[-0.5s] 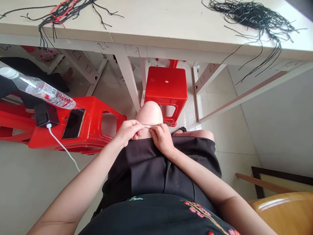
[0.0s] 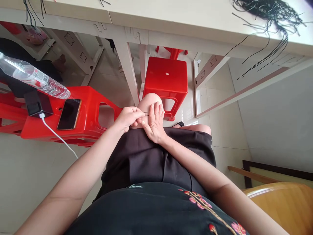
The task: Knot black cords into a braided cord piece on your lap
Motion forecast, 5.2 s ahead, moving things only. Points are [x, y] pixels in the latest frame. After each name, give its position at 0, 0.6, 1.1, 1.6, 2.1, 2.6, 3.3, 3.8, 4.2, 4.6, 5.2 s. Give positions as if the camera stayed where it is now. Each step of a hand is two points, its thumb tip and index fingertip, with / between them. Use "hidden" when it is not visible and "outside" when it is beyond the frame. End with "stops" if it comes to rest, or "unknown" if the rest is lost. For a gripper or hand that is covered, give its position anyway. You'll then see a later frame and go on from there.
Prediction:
thin black cord: [147, 114] [147, 108] [148, 102] [148, 100] [150, 101] [149, 101] stops
left hand: [144, 116]/[141, 117] [146, 109]/[143, 110] [146, 104]/[143, 103] [146, 101]/[143, 102] [148, 101]/[147, 103] [147, 104]/[145, 100] [146, 102]/[147, 97] [146, 101]/[147, 100] [146, 100]/[146, 92] [147, 103]/[147, 101] [144, 100]/[145, 99]
right hand: [141, 121]/[150, 104] [150, 99]/[152, 89] [150, 81]/[155, 78] [147, 78]/[156, 74] [150, 77]/[159, 75] [150, 78]/[159, 75] [150, 80]/[159, 77] [151, 82]/[158, 79] [151, 83]/[156, 81] [152, 84]/[155, 83] [151, 84]/[154, 84]

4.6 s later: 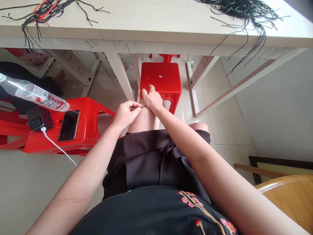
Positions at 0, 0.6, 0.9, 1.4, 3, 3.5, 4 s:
thin black cord: [143, 107] [143, 107] [143, 107] [142, 107] [146, 107] [149, 107] [151, 122]
left hand: [141, 108]/[141, 106] [138, 105]/[140, 104] [140, 110]/[140, 105] [138, 107]/[139, 104] [147, 109]/[147, 106] [143, 105]/[143, 108] [140, 121]/[140, 124]
right hand: [145, 89]/[148, 88] [144, 90]/[148, 89] [144, 90]/[147, 90] [144, 91]/[146, 91] [146, 91]/[146, 93] [155, 95]/[153, 95] [146, 145]/[150, 144]

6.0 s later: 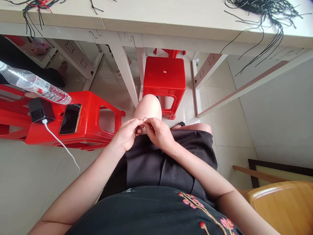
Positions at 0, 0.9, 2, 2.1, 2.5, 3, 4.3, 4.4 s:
thin black cord: [145, 119] [145, 118] [150, 120] [150, 120] [150, 122] [144, 114] [146, 105] [145, 105]
left hand: [143, 122]/[143, 124] [143, 121]/[141, 124] [138, 121]/[138, 123] [138, 121]/[138, 123] [140, 119]/[140, 122] [140, 115]/[141, 117] [141, 103]/[142, 105] [140, 103]/[142, 105]
right hand: [146, 124]/[143, 124] [146, 126]/[146, 126] [183, 116]/[182, 110] [177, 118]/[176, 115] [152, 148]/[151, 147] [141, 119]/[147, 105] [150, 84]/[154, 82] [150, 83]/[153, 83]

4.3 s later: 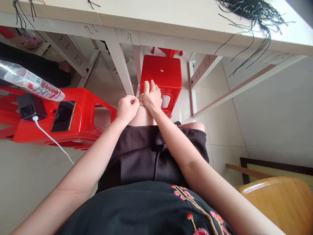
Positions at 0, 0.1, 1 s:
right hand: [146, 82]/[150, 81] [146, 81]/[149, 81] [149, 81]/[147, 87]

